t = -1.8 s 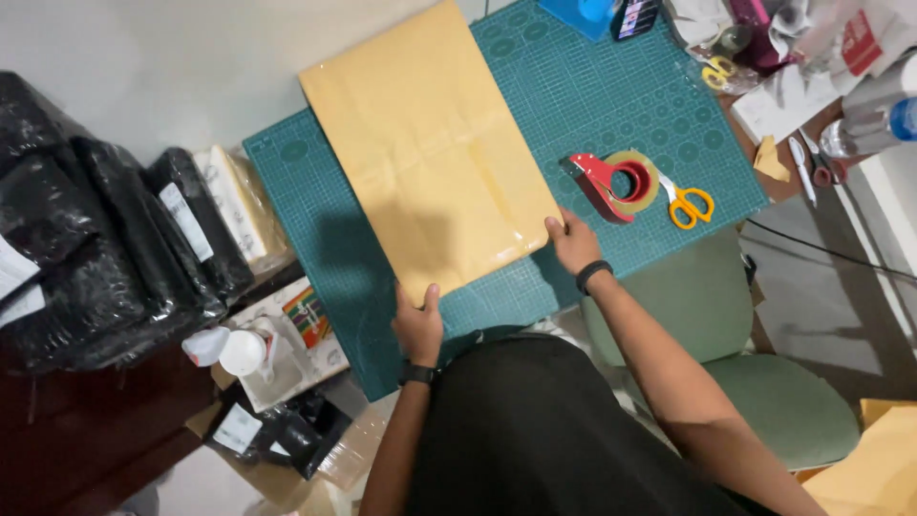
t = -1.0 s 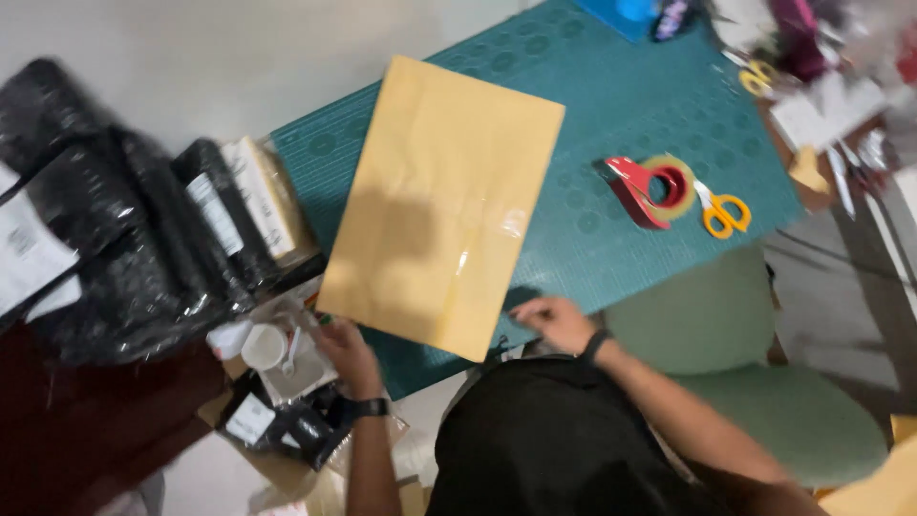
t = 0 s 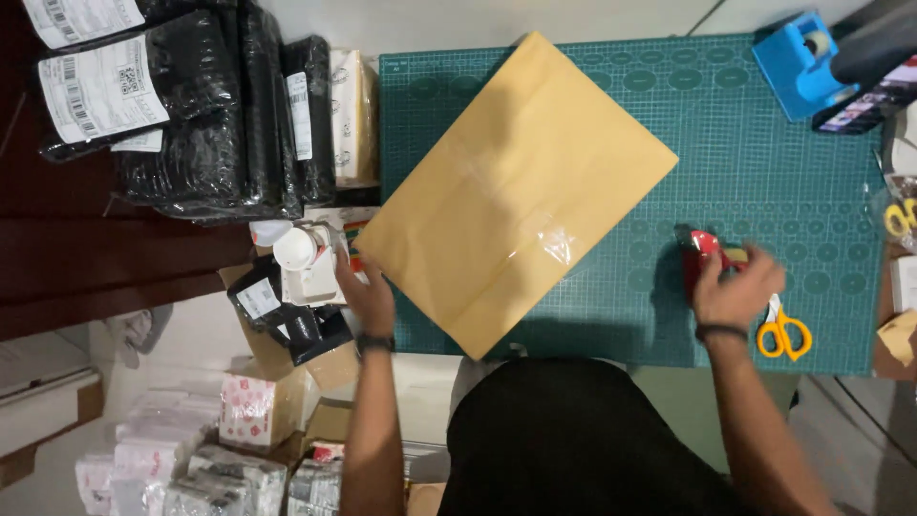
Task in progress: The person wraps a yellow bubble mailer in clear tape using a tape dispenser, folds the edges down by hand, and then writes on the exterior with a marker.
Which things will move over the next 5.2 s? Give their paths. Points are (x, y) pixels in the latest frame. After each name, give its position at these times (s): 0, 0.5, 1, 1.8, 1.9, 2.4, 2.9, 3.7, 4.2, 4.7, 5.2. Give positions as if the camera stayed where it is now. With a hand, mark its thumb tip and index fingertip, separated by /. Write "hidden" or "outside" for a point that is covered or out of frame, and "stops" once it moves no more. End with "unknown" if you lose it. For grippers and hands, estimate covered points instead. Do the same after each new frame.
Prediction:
yellow bubble mailer: (516, 196) (522, 190) (548, 245) (548, 243) (548, 243) (548, 243) (548, 243) (548, 243) (552, 235) stops
red tape dispenser with clear tape: (712, 264) (726, 270) (728, 318) (587, 379) (576, 362) (616, 342) (606, 248) (596, 240) (601, 252) (637, 390) (629, 397)
left hand: (361, 256)/(338, 247) (358, 233)/(384, 250) (494, 347)/(488, 366) (568, 314)/(566, 321) (564, 298)/(560, 306) (533, 153)/(536, 168) (545, 83)/(533, 93) (546, 92)/(549, 81) (595, 149)/(600, 102) (591, 148)/(597, 102) (638, 272)/(650, 244)
right hand: (716, 255)/(748, 244) (695, 283)/(719, 280) (725, 358)/(744, 334) (568, 423)/(610, 384) (566, 405)/(590, 368) (606, 386)/(624, 337) (597, 281)/(612, 238) (578, 260)/(601, 234) (596, 277)/(610, 267) (631, 417)/(645, 387) (625, 417)/(634, 404)

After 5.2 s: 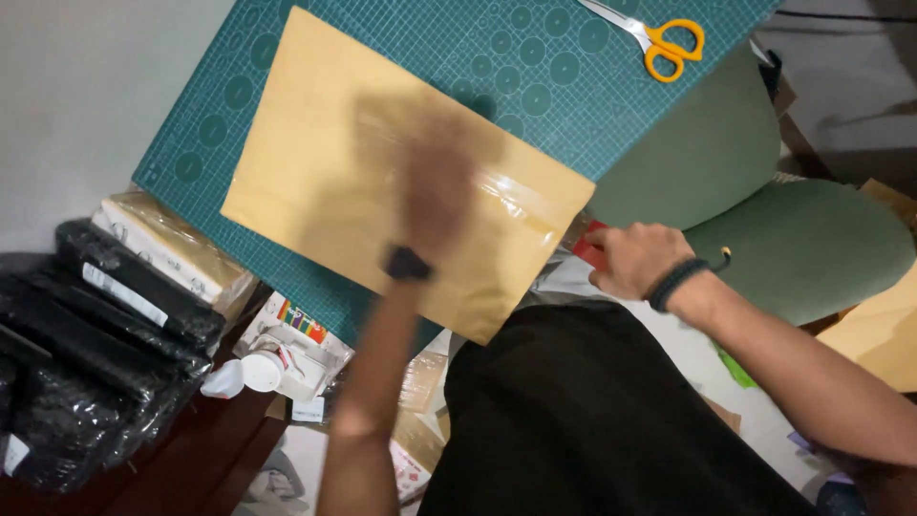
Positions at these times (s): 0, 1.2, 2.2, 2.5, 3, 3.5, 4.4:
yellow bubble mailer: (401, 175) (401, 175) (418, 187) (403, 194) (408, 247) (406, 236) (388, 252)
red tape dispenser with clear tape: (589, 244) (433, 170) (529, 34) (513, 55) (519, 37) stops
left hand: (473, 153)/(456, 119) (260, 260)/(228, 249) (221, 203)/(239, 191) (228, 246)/(237, 243) (361, 373)/(346, 368) (336, 363)/(313, 377) (569, 289)/(560, 290)
right hand: (588, 273)/(592, 250) (432, 204)/(416, 172) (535, 83)/(511, 54) (528, 66)/(513, 54) outside outside (546, 262)/(527, 252)

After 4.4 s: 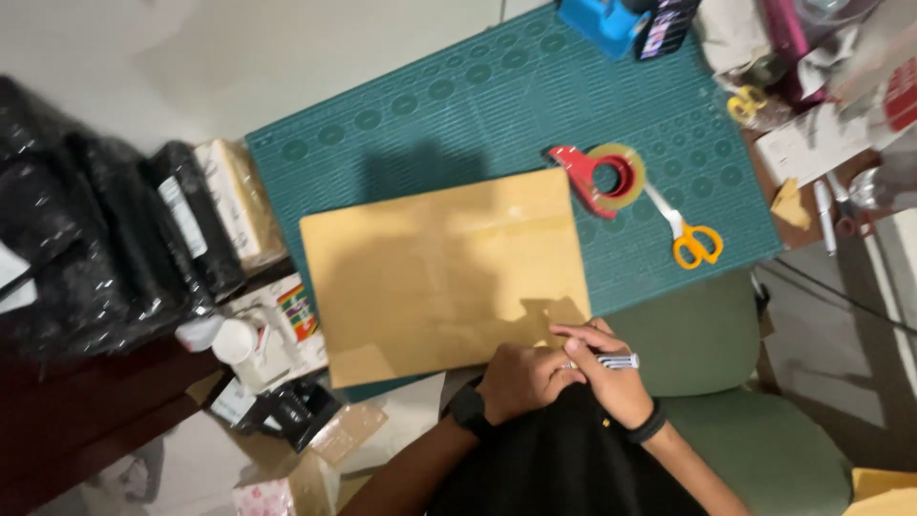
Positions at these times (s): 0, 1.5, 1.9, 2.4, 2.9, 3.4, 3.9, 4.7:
marker pen: (608, 361) (546, 283) (546, 285) (555, 280) (562, 281) (537, 308) (539, 305) (547, 306)
left hand: (578, 370)/(568, 369) (323, 334)/(322, 329) (317, 334)/(320, 327) (321, 335)/(320, 329) stops
right hand: (568, 340)/(553, 328) (518, 268)/(524, 272) (523, 272)/(534, 276) (534, 265)/(542, 269) (541, 265)/(548, 273) (511, 289)/(521, 299) (515, 290)/(525, 298) (522, 287)/(532, 296)

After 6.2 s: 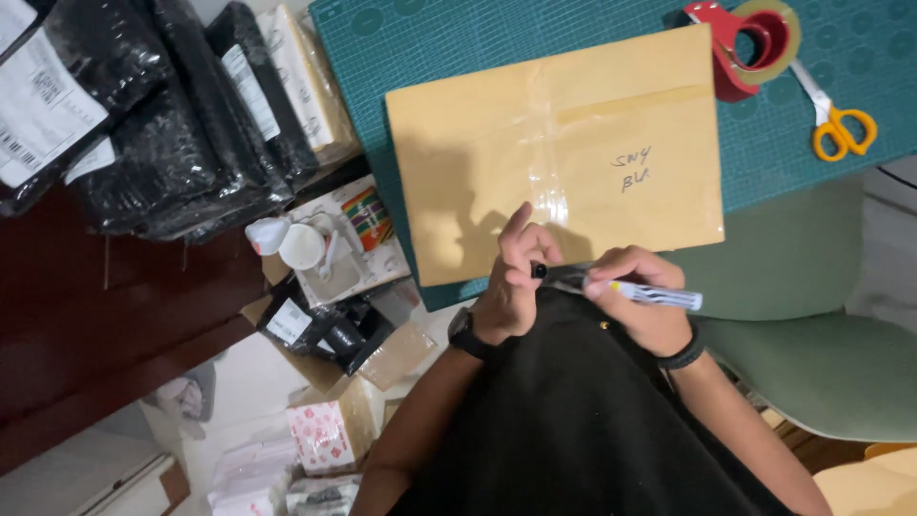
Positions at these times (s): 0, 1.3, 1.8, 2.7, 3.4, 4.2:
yellow bubble mailer: (557, 156) (557, 156) (557, 156) (513, 202) (532, 179) (572, 217)
marker pen: (630, 291) (676, 276) (834, 90) hidden hidden hidden
left hand: (499, 276)/(524, 200) (677, 241)/(678, 209) (704, 129)/(701, 78) (426, 227)/(394, 219) (416, 204)/(418, 232) (457, 328)/(490, 331)
right hand: (583, 288)/(595, 277) (656, 284)/(663, 290) (864, 114)/(824, 93) outside (716, 142)/(719, 121) (725, 54)/(689, 74)

